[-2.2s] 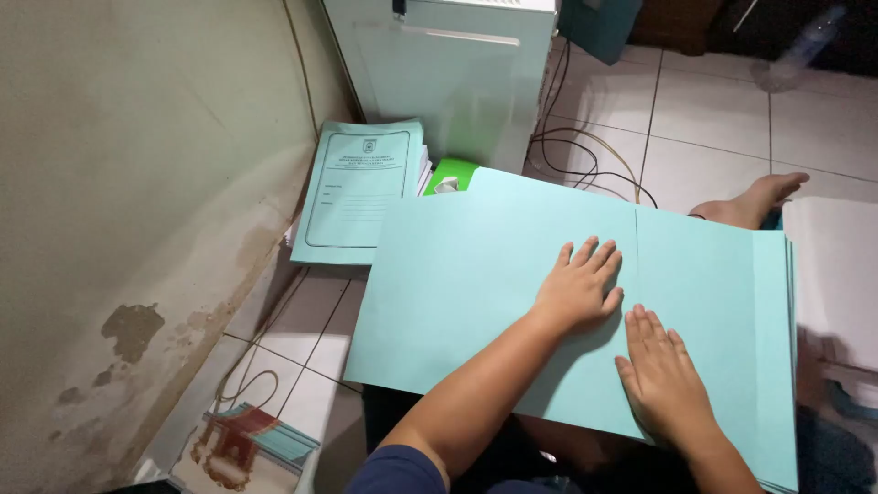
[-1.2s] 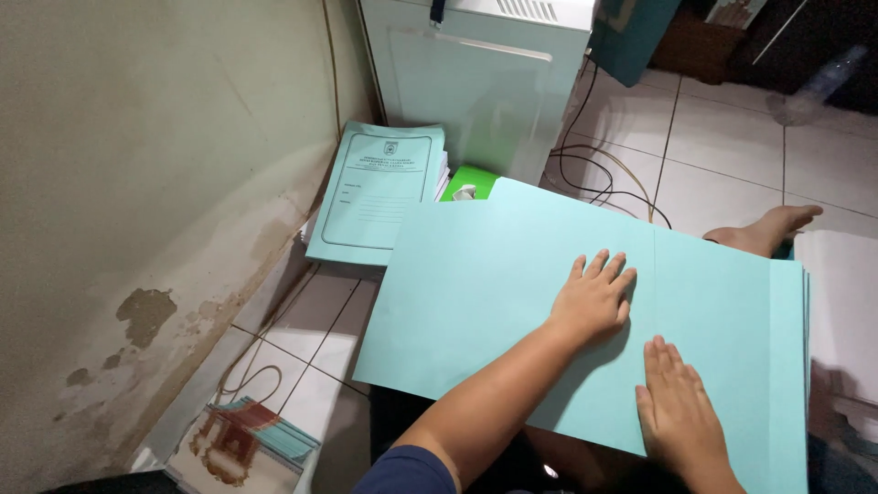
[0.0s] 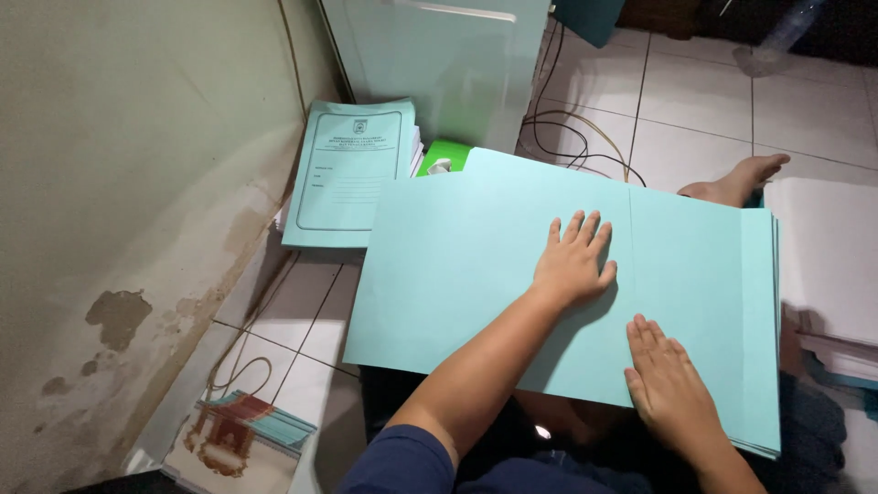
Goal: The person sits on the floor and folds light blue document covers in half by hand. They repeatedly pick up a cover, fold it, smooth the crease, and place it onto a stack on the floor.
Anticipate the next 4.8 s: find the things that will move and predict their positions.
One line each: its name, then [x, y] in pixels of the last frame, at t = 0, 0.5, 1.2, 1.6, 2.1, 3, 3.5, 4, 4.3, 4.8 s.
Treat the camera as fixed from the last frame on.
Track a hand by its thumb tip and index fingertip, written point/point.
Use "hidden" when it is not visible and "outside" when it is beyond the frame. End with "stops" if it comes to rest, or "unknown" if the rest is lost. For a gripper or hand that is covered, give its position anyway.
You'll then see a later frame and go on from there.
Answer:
light blue document cover: [501, 288] [503, 291] [501, 294] [502, 296] [499, 297] [496, 294] [507, 288] [625, 275] [554, 267] [535, 278]
left hand: [614, 264]/[607, 224] [610, 261]/[603, 224] [611, 261]/[603, 226] [608, 261]/[603, 226] [601, 260]/[600, 224] [596, 255]/[600, 222] [602, 267]/[606, 249] [607, 277]/[623, 277] [549, 270]/[555, 258] [483, 276]/[466, 243]
right hand: [629, 372]/[629, 327] [614, 216]/[614, 186] [623, 295]/[621, 257] [619, 239]/[624, 207] [622, 284]/[624, 247] [630, 350]/[638, 319] [638, 332]/[637, 323] [755, 314]/[732, 261] [584, 342]/[562, 307] [586, 340]/[597, 298]

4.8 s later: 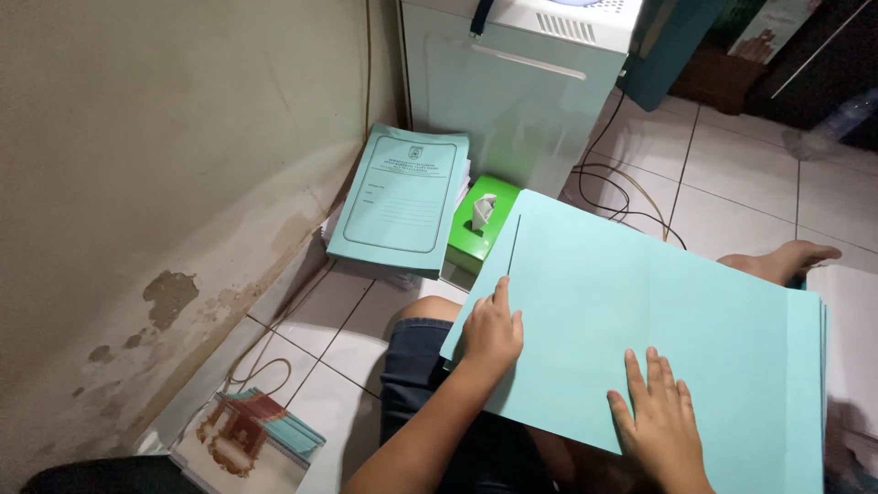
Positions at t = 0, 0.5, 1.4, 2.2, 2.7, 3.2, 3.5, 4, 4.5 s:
light blue document cover: [569, 322] [566, 321] [561, 322] [561, 323] [564, 321] [577, 328] [568, 328] [576, 317] [608, 272]
left hand: [518, 313]/[505, 278] [513, 319]/[517, 291] [506, 319]/[514, 293] [506, 322]/[515, 291] [516, 322]/[525, 284] [565, 255]/[544, 220] [588, 371]/[575, 318] [549, 413]/[571, 381] [535, 363]/[527, 331]
right hand: [613, 393]/[629, 353] [596, 335]/[615, 303] [601, 303]/[632, 279] [594, 304]/[619, 270] [610, 323]/[640, 290] [611, 379]/[646, 342] [614, 303]/[643, 278] [667, 303]/[650, 287] [625, 367]/[640, 347]

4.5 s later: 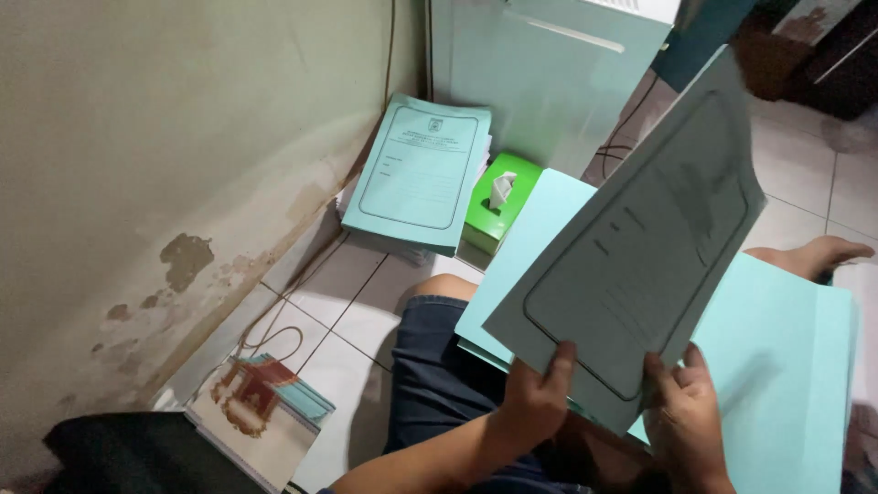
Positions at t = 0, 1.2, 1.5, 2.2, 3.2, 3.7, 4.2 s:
light blue document cover: [645, 254] [424, 159] [426, 159] [422, 167] stops
light blue document cover: [741, 364] [741, 364] [741, 364] [741, 364] [639, 318] [633, 315] [628, 314]
left hand: [564, 343]/[555, 311] [394, 230]/[366, 190] [395, 230]/[370, 191] [651, 341]/[661, 327] [789, 391]/[834, 396] [782, 388]/[840, 393] [788, 383]/[809, 382]
right hand: [654, 352]/[669, 333] [458, 202]/[483, 181] [447, 206]/[477, 187] [749, 396]/[767, 378] [795, 458]/[829, 439] [806, 450]/[823, 431] [796, 448]/[793, 428]

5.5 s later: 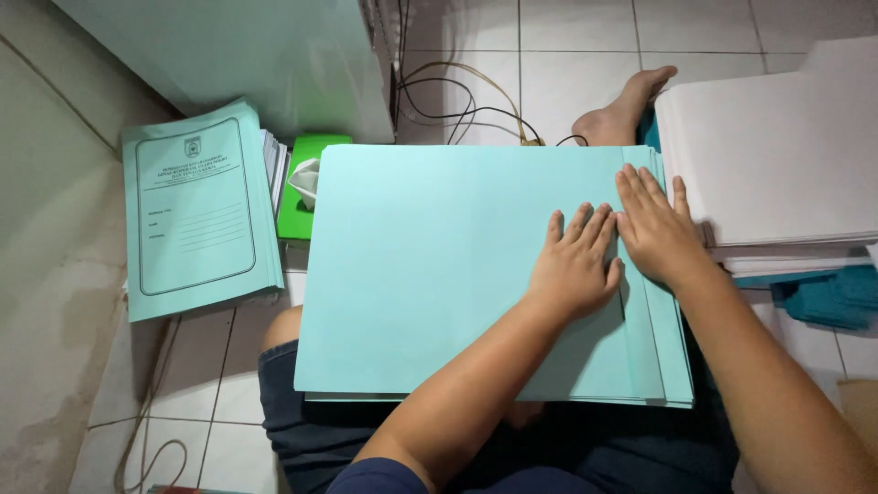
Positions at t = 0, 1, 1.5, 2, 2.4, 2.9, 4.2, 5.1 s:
light blue document cover: [473, 272] [473, 270] [459, 266] [471, 264] [480, 261] [430, 283] stops
left hand: [620, 262]/[611, 217] [620, 254]/[606, 213] [631, 191]/[627, 152] [629, 314]/[633, 264] [634, 285]/[633, 283] [400, 286]/[393, 275] [477, 191]/[469, 161] [411, 271]/[386, 236]
right hand: [620, 217]/[619, 179] [621, 239]/[620, 197] [618, 355]/[644, 311] [626, 345]/[637, 313] [657, 344]/[661, 318] [470, 464]/[474, 376] [494, 252]/[498, 211] [502, 291]/[508, 250]

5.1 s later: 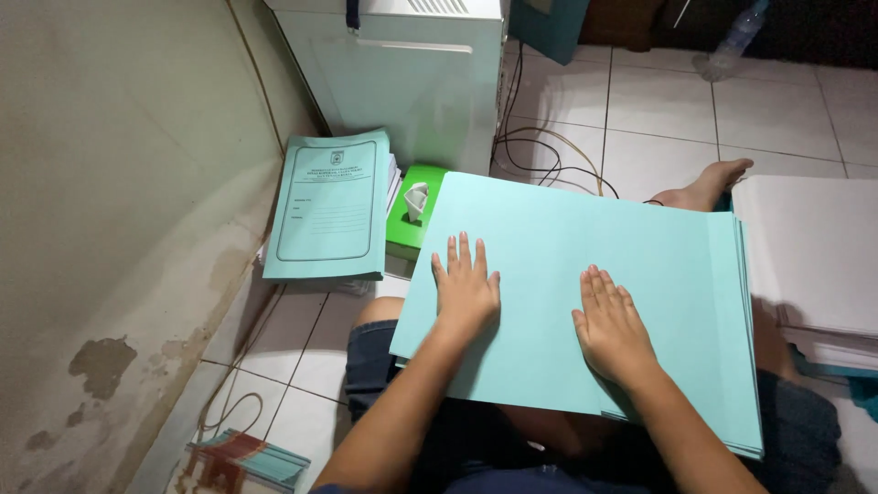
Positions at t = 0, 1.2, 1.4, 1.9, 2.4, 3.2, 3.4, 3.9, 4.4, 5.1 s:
light blue document cover: [508, 295] [590, 247] [498, 190] [327, 167] [331, 194] [330, 205] stops
light blue document cover: [679, 316] [679, 316] [679, 316] [679, 316] [679, 316] [679, 316] [679, 316] [554, 292] stops
left hand: [500, 275]/[481, 244] [493, 347]/[506, 346] [404, 310]/[398, 311] [257, 233]/[249, 228] [308, 267]/[269, 247] [367, 262]/[352, 245] [518, 301]/[521, 288] [694, 326]/[709, 320] [713, 331]/[716, 294] [686, 320]/[694, 281]
right hand: [574, 310]/[583, 276] [553, 326]/[531, 309] [501, 292]/[509, 260] [367, 204]/[374, 185] [367, 225]/[384, 194] [437, 278]/[452, 232] [615, 334]/[617, 308] [717, 394]/[749, 364] [704, 388]/[702, 356] [700, 328]/[699, 289]

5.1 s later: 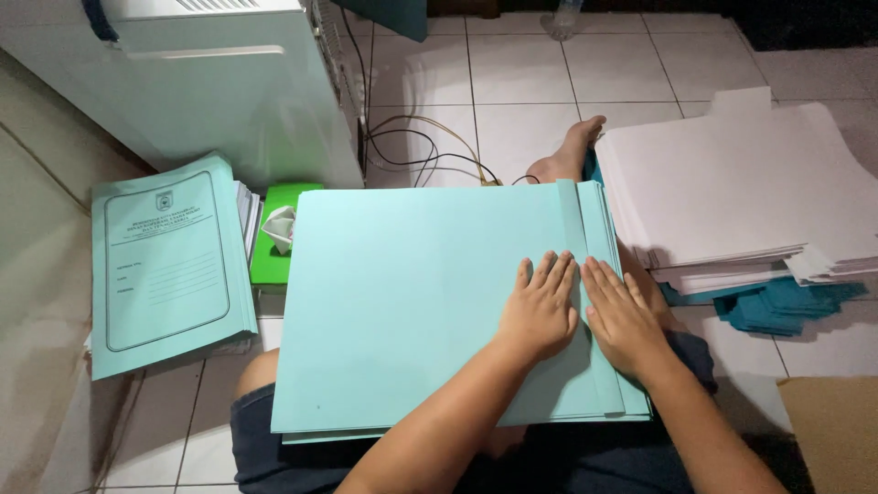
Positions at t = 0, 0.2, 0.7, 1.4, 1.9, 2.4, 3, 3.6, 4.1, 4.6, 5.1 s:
light blue document cover: [446, 305] [444, 296] [416, 321] [433, 294] [437, 363] [427, 415] outside [307, 404] [328, 372] [314, 397] [291, 385]
left hand: [572, 309]/[573, 265] [572, 307]/[574, 264] [568, 298]/[572, 261] [573, 291]/[573, 258] [600, 318]/[571, 258] [547, 319]/[562, 317] [359, 327]/[358, 327] [400, 332]/[374, 296] [440, 260]/[429, 229] [436, 244]/[416, 214] [417, 257]/[394, 225]
right hand: [589, 307]/[580, 269] [573, 232]/[567, 201] [598, 340]/[592, 297] [589, 286]/[583, 248] [623, 394]/[627, 362] [667, 356]/[677, 328] outside/[434, 427] [473, 384]/[482, 330] [453, 249]/[462, 217] [476, 471]/[448, 405] [470, 366]/[477, 306]

